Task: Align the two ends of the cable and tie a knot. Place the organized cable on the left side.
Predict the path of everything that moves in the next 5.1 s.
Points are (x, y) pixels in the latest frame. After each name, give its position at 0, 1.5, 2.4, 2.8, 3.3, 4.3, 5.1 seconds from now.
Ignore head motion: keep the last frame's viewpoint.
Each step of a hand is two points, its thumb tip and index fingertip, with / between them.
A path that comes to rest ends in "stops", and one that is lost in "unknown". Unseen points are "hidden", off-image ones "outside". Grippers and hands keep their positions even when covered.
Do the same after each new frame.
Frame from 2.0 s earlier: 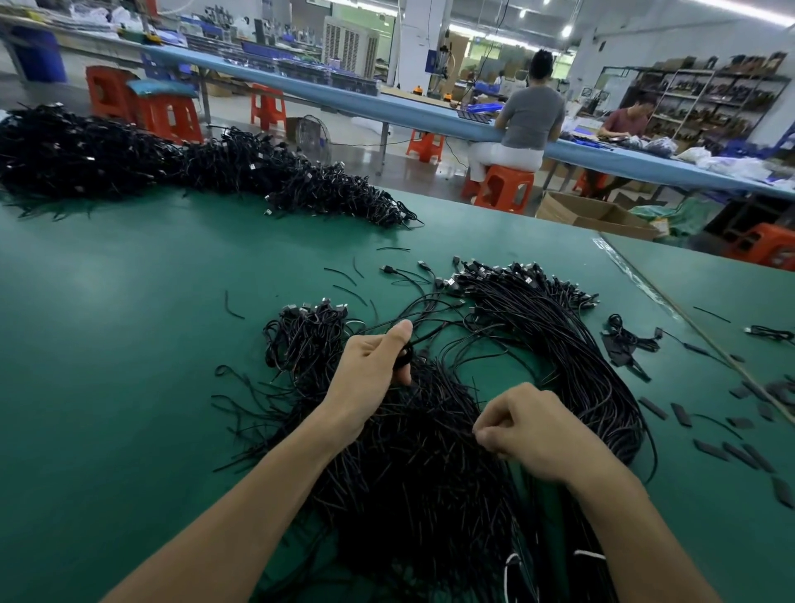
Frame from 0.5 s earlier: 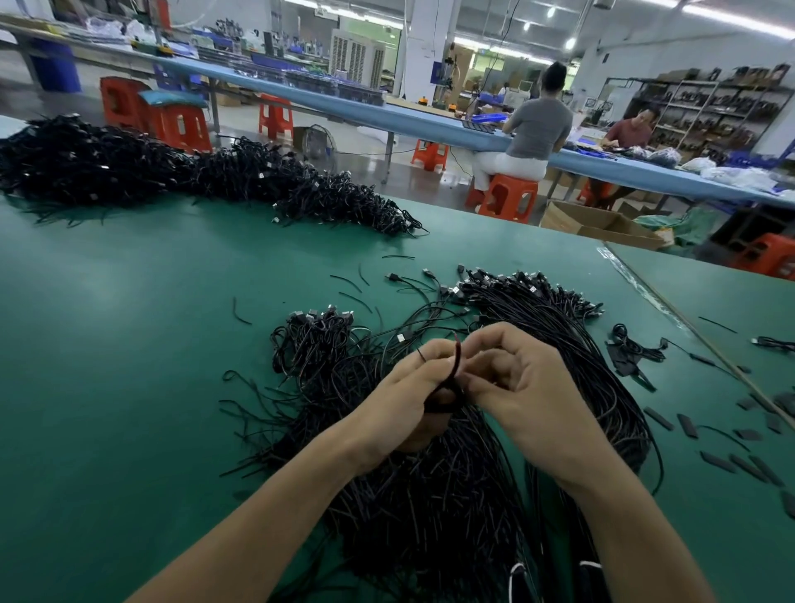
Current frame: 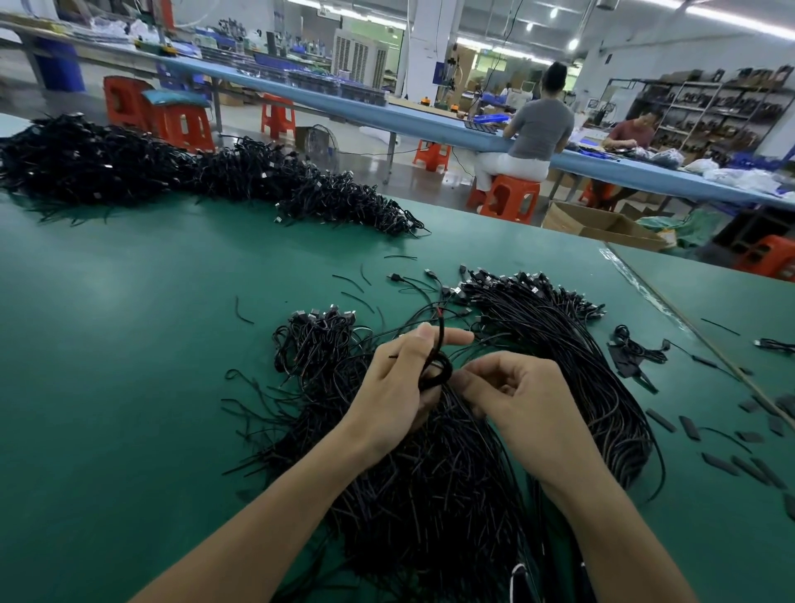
black USB cable: (434, 372) (424, 437) (422, 447) (426, 447) (430, 441) (455, 352) (441, 356)
black twist tie: (440, 342) (431, 373) hidden hidden hidden (456, 352) (446, 368)
left hand: (424, 323)/(473, 332) (486, 416)/(445, 421) (474, 487)/(466, 467) (444, 455)/(448, 452) (459, 449)/(454, 440) (429, 344)/(456, 322) (455, 372)/(435, 369)
right hand: (451, 373)/(454, 383) (439, 398)/(433, 404) (434, 417)/(434, 431) (424, 404)/(431, 402) (430, 398)/(431, 403) (463, 350)/(449, 359) (456, 356)/(449, 363)

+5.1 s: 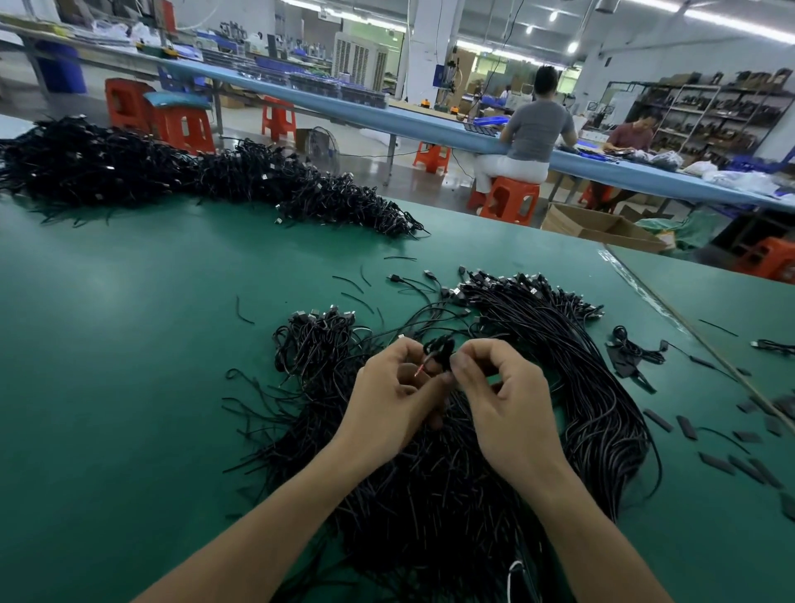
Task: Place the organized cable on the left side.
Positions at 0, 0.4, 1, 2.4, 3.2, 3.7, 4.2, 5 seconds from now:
black USB cable: (440, 356) (428, 367) (432, 384) (299, 328) hidden hidden hidden hidden
black USB cable: hidden hidden hidden hidden (506, 382) (470, 368) (483, 338) (440, 376)
black twist tie: (445, 367) (436, 377) (438, 392) hidden hidden hidden hidden hidden
left hand: (454, 371)/(434, 368) (411, 326)/(427, 340) (453, 394)/(440, 382) (300, 335)/(299, 325) (429, 355)/(430, 347) (442, 376)/(440, 357) (447, 372)/(439, 387) (389, 296)/(382, 340)
right hand: (454, 355)/(448, 362) (441, 373)/(432, 381) (446, 381)/(443, 391) (453, 390)/(464, 404) (506, 351)/(491, 367) (472, 335)/(470, 361) (491, 302)/(480, 334) (516, 378)/(524, 409)

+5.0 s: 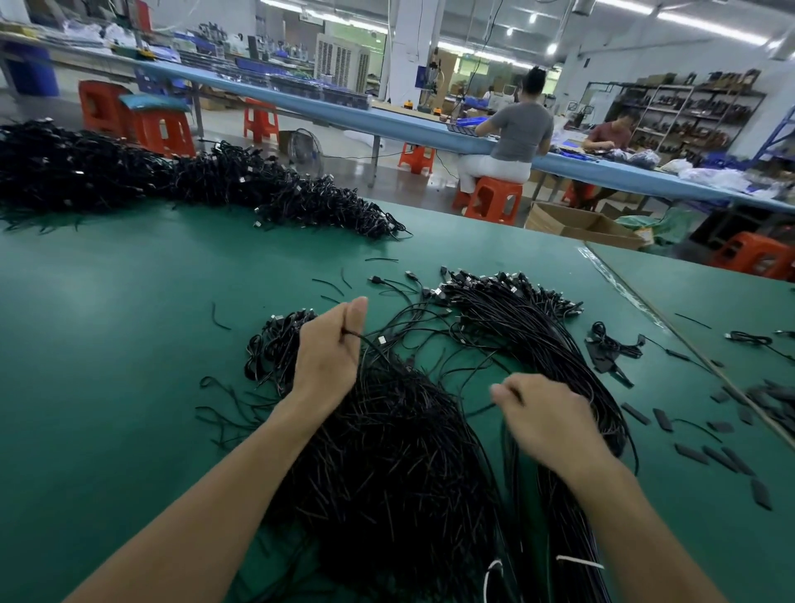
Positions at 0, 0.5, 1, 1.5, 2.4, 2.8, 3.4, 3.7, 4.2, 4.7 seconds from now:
black USB cable: (416, 377) (441, 362) (400, 375) (412, 386) (400, 392) (396, 382) (399, 418) (408, 406) (413, 411) (377, 380)
left hand: (362, 298)/(356, 343) (434, 359)/(401, 416) (401, 325)/(431, 330) (438, 341)/(421, 396) (427, 343)/(409, 393) (399, 327)/(429, 332) (439, 365)/(396, 412) (433, 356)/(404, 413) (425, 353)/(466, 429) (375, 333)/(395, 403)
right hand: (492, 377)/(501, 408) (463, 350)/(452, 371) (412, 406)/(431, 441) (448, 357)/(446, 378) (441, 360)/(431, 380) (407, 426)/(409, 452) (432, 394)/(443, 395) (425, 386)/(436, 386) (420, 373)/(428, 378) (407, 474)/(441, 488)

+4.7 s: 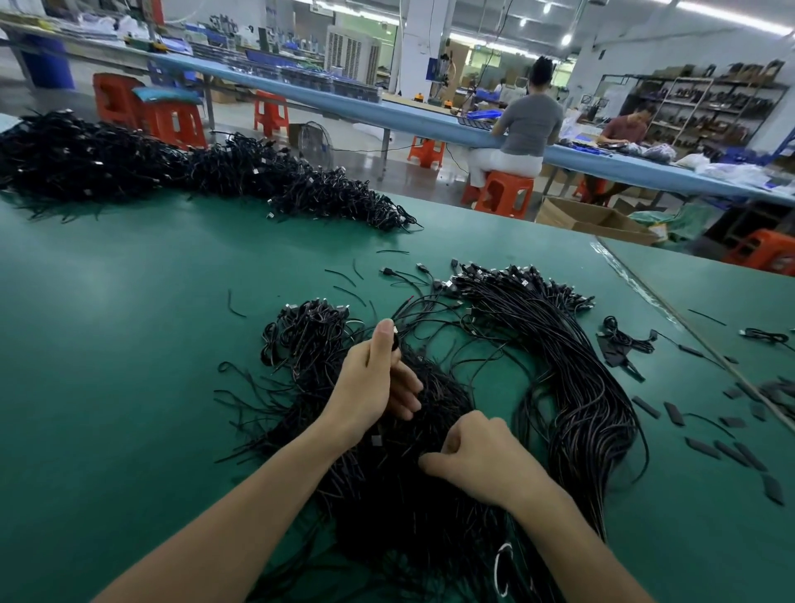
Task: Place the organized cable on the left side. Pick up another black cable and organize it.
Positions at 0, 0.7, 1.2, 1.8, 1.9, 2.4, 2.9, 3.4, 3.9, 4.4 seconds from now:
black USB cable: (391, 367) (392, 358) (391, 353) (424, 363) (419, 361) (401, 380) (420, 375) (419, 357) (415, 395) (428, 417)
black twist tie: hidden hidden (464, 413) (434, 340) (429, 332) (423, 350) (435, 347) (423, 363) (422, 372) (433, 396)
left hand: (390, 320)/(409, 390) (390, 318)/(400, 384) (384, 313)/(399, 379) (422, 318)/(465, 340) (410, 311)/(459, 319) (405, 341)/(413, 346) (417, 326)/(456, 329) (409, 309)/(433, 368) (436, 337)/(423, 387) (456, 455)/(437, 432)
right hand: (419, 458)/(453, 472) (435, 466)/(462, 458) (466, 413)/(494, 426) (436, 357)/(423, 355) (434, 363)/(423, 363) (476, 392)/(472, 399) (433, 385)/(424, 383) (428, 375)/(425, 377) (432, 375)/(429, 380) (428, 403)/(426, 393)

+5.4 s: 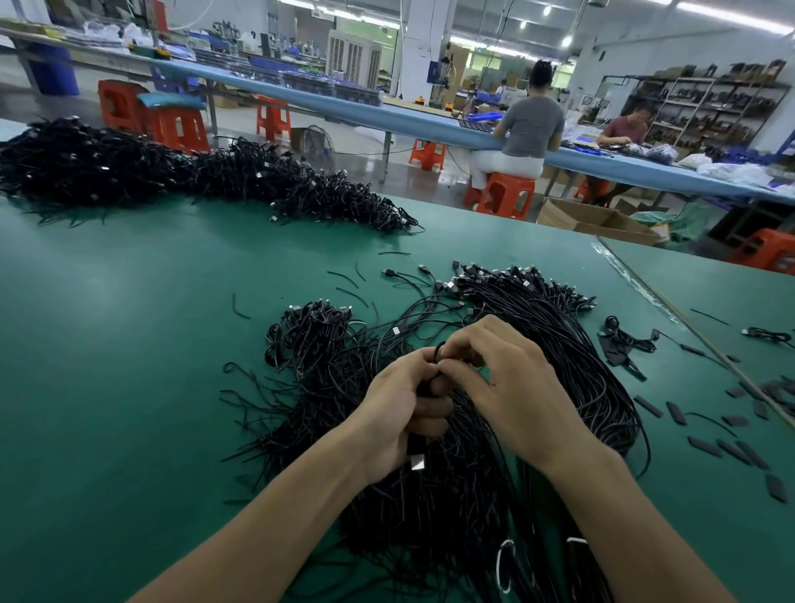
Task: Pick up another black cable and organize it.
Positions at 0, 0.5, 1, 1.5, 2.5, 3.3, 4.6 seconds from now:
black USB cable: (424, 398) (422, 399) (412, 385) (446, 326) (435, 377) (442, 377) (317, 292)
black twist tie: (437, 354) (434, 352) (431, 349) (445, 333) hidden hidden hidden
left hand: (439, 370)/(455, 372) (437, 373)/(452, 384) (426, 369)/(437, 366) (438, 323)/(444, 315) (448, 358)/(447, 359) (446, 352)/(436, 357) (325, 301)/(324, 282)
right hand: (441, 362)/(445, 359) (440, 371)/(437, 367) (435, 357)/(438, 366) (445, 337)/(436, 344) (446, 355)/(440, 361) (441, 360)/(433, 366) (511, 408)/(504, 400)

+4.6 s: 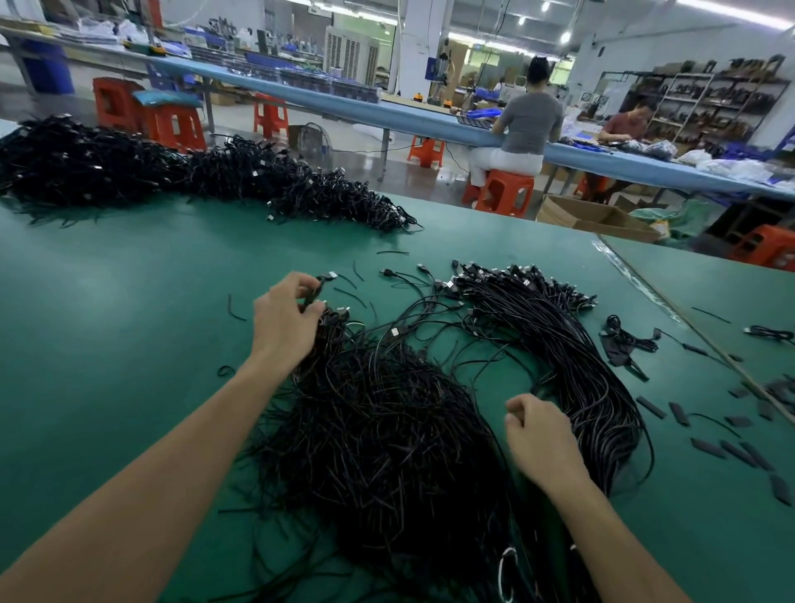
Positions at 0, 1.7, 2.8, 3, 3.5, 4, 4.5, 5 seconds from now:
black USB cable: hidden (401, 334) (446, 336) (469, 333) (417, 372) (406, 378) (419, 386) (405, 365)
left hand: (322, 303)/(320, 284) (356, 262)/(386, 275) (439, 354)/(397, 363) (436, 339)/(406, 405) (410, 313)/(443, 341) (420, 305)/(406, 349) (436, 340)/(439, 415) (413, 322)/(437, 326)
right hand: (512, 412)/(505, 403) (446, 360)/(493, 402) (489, 332)/(485, 360) (513, 323)/(503, 347) (431, 397)/(428, 421) (433, 362)/(432, 399) (437, 356)/(444, 369) (410, 415)/(426, 447)

